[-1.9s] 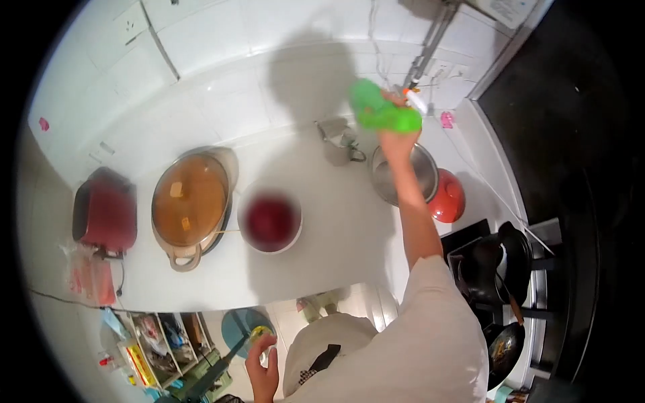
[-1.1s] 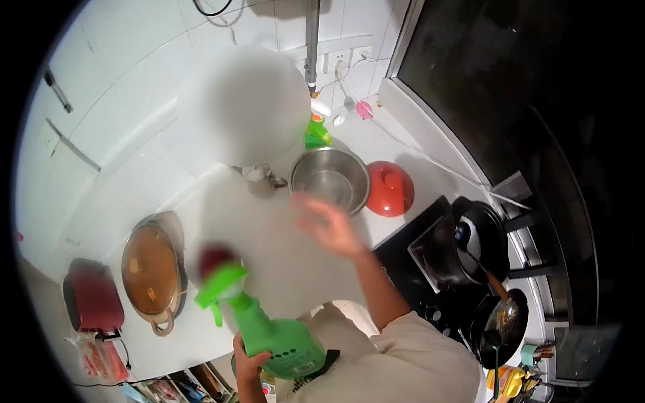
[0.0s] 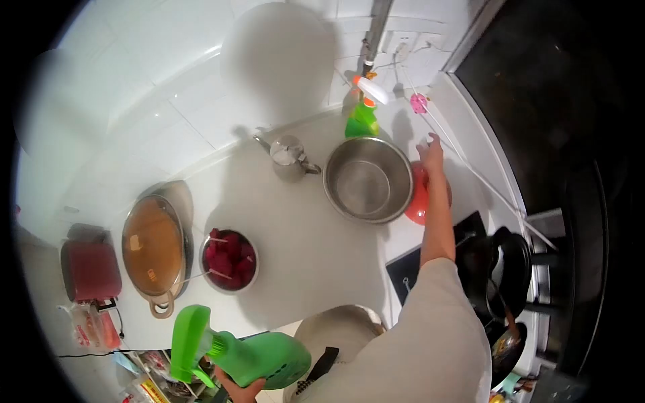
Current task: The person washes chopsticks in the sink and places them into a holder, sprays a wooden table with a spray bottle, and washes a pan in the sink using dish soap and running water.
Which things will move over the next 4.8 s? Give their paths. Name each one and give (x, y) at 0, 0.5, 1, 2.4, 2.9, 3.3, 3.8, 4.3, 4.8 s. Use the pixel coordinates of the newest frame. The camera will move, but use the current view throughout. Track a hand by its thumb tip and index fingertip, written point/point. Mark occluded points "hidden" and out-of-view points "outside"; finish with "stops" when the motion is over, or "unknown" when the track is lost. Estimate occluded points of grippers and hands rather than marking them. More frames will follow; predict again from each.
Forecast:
green spray bottle: (264, 360) outside outside outside hidden hidden outside outside outside
green trigger spray head with tube: (190, 344) outside outside outside hidden hidden hidden outside outside
small white crumpled wad: (429, 140) outside outside outside hidden hidden hidden hidden hidden
left hand: (260, 373)/(228, 351) outside outside outside unknown
right hand: (418, 143)/(425, 136) outside unknown

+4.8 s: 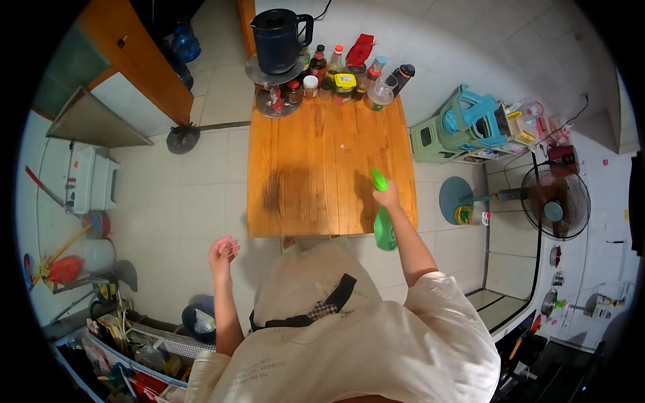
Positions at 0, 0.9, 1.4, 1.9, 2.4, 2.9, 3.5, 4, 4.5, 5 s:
green spray bottle: (385, 228) (398, 215) (423, 209) (418, 228) (402, 252) (397, 253) (393, 248) (385, 234) (354, 207) (334, 166)
green trigger spray head with tube: (379, 180) (397, 163) (428, 160) (422, 185) (406, 214) (396, 214) (390, 207) (368, 193) (325, 163) (312, 115)
left hand: (226, 244)/(230, 238) (237, 240)/(240, 234) (249, 254)/(251, 247) (256, 256)/(257, 250) (250, 255)/(252, 249) (242, 255)/(245, 249) (240, 259)/(242, 254) (239, 260)/(241, 254) (233, 267)/(234, 261) (221, 277)/(221, 273)
right hand: (375, 189)/(377, 184) (389, 170)/(390, 169) (421, 166)/(422, 165) (418, 191)/(418, 186) (398, 220)/(402, 209) (388, 221)/(393, 212) (382, 215)/(386, 207) (367, 199)/(367, 184) (325, 172)/(322, 163) (307, 126)/(312, 123)

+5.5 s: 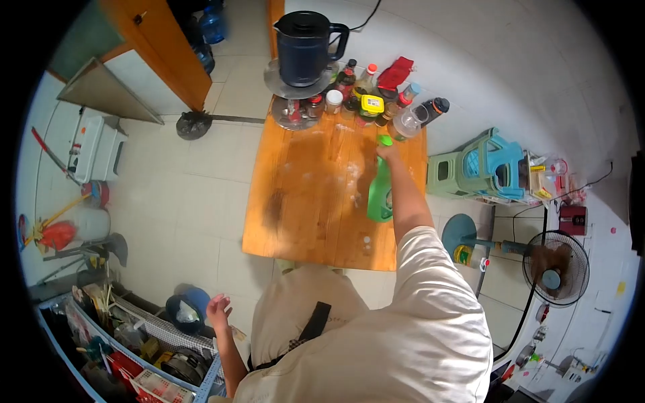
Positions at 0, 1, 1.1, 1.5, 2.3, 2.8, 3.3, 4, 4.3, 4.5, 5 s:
green spray bottle: (380, 196) (434, 209) (433, 211) (429, 236) (381, 301) (360, 296) (354, 300) (371, 293) (374, 299) (371, 308) (381, 401)
green trigger spray head with tube: (385, 141) (450, 161) (449, 163) (440, 190) (376, 256) (343, 257) (348, 256) (368, 250) (384, 267) (400, 296) outside
left hand: (222, 299)/(221, 296) (250, 305)/(250, 301) (252, 309)/(251, 304) (259, 311)/(257, 307) (226, 284)/(228, 279) (219, 278)/(222, 273) (219, 277)/(223, 272) (239, 277)/(243, 273) (268, 276)/(272, 271) (337, 305)/(347, 280) (370, 391)/(383, 388)
right hand: (377, 147)/(380, 146) (443, 167)/(445, 165) (442, 170)/(444, 168) (434, 198)/(436, 192) (371, 264)/(374, 251) (342, 266)/(346, 254) (348, 266)/(346, 254) (365, 258)/(369, 246) (375, 273)/(380, 260) (386, 295)/(398, 284) outside

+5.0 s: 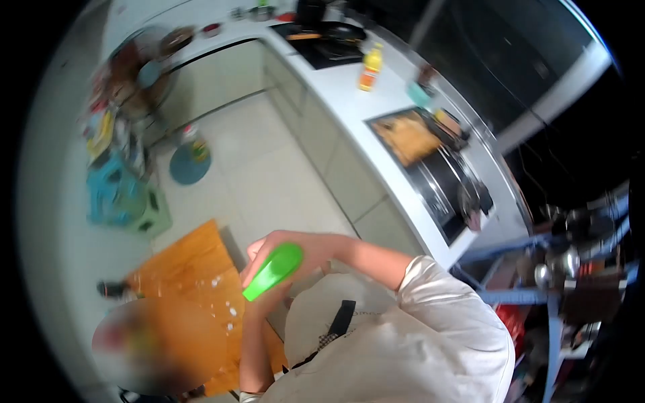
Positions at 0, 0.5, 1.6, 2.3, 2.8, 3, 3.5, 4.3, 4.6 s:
green spray bottle: (270, 282) (410, 191) (469, 156) (461, 162) (466, 165) (458, 171) (462, 173) (455, 169) (453, 167)
green trigger spray head with tube: (274, 270) (446, 201) (497, 157) (489, 179) (493, 162) (495, 155) (495, 173) (519, 175) (502, 176)
left hand: (286, 271)/(277, 255) (411, 205)/(423, 187) (465, 163)/(470, 169) (456, 174)/(465, 176) (460, 176)/(465, 175) (459, 175)/(465, 173) (461, 176)/(468, 175) (453, 171)/(458, 168) (450, 170)/(454, 165)
right hand: (279, 281)/(243, 267) (441, 189)/(443, 205) (498, 165)/(496, 165) (487, 169)/(480, 181) (492, 170)/(485, 160) (498, 169)/(495, 153) (495, 162)/(486, 175) (518, 178)/(516, 174) (500, 174)/(503, 175)

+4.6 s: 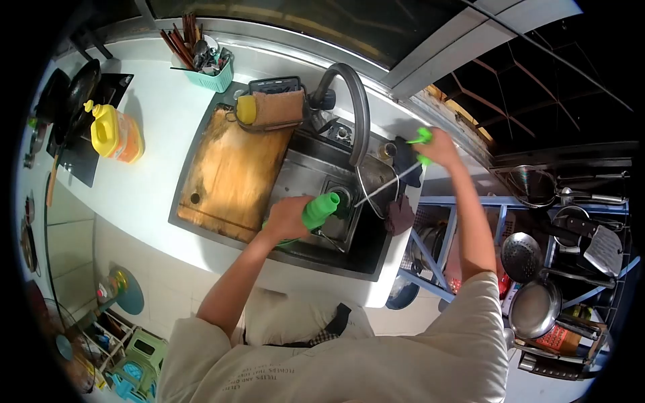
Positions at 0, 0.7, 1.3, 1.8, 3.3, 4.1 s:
green spray bottle: (312, 216) (326, 200) (328, 194) (329, 191) (328, 230) (337, 248)
green trigger spray head with tube: (423, 145) (336, 130) (336, 135) (336, 136) (505, 243) (372, 234)
left hand: (309, 231)/(315, 205) (324, 213)/(329, 188) (326, 207)/(329, 181) (327, 206)/(331, 178) (325, 248)/(330, 216) (335, 265)/(334, 235)
right hand: (418, 147)/(424, 138) (346, 125)/(335, 120) (339, 129)/(332, 126) (343, 132)/(336, 128) (502, 222)/(508, 225) (374, 259)/(365, 220)

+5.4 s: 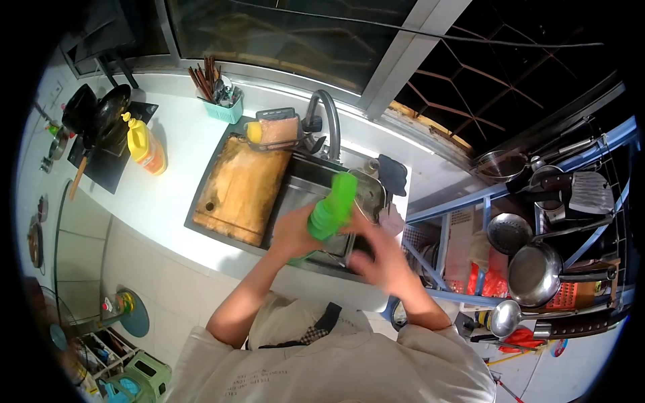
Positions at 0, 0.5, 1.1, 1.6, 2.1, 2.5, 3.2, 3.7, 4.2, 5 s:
green spray bottle: (321, 225) (325, 235) (326, 246) (323, 242) (285, 313) (240, 384) outside outside outside outside
green trigger spray head with tube: (342, 194) (335, 193) (329, 204) (323, 196) (266, 267) (211, 362) outside outside outside outside
left hand: (322, 242)/(320, 214) (325, 246)/(321, 218) (325, 252)/(326, 222) (319, 253)/(320, 223) (286, 318)/(278, 284) (251, 379)/(232, 364) outside outside outside (320, 396)/(320, 390)
right hand: (352, 256)/(352, 211) (330, 243)/(336, 202) (344, 218)/(342, 185) (322, 265)/(332, 211) (288, 309)/(254, 288) (232, 388)/(203, 382) outside outside unknown

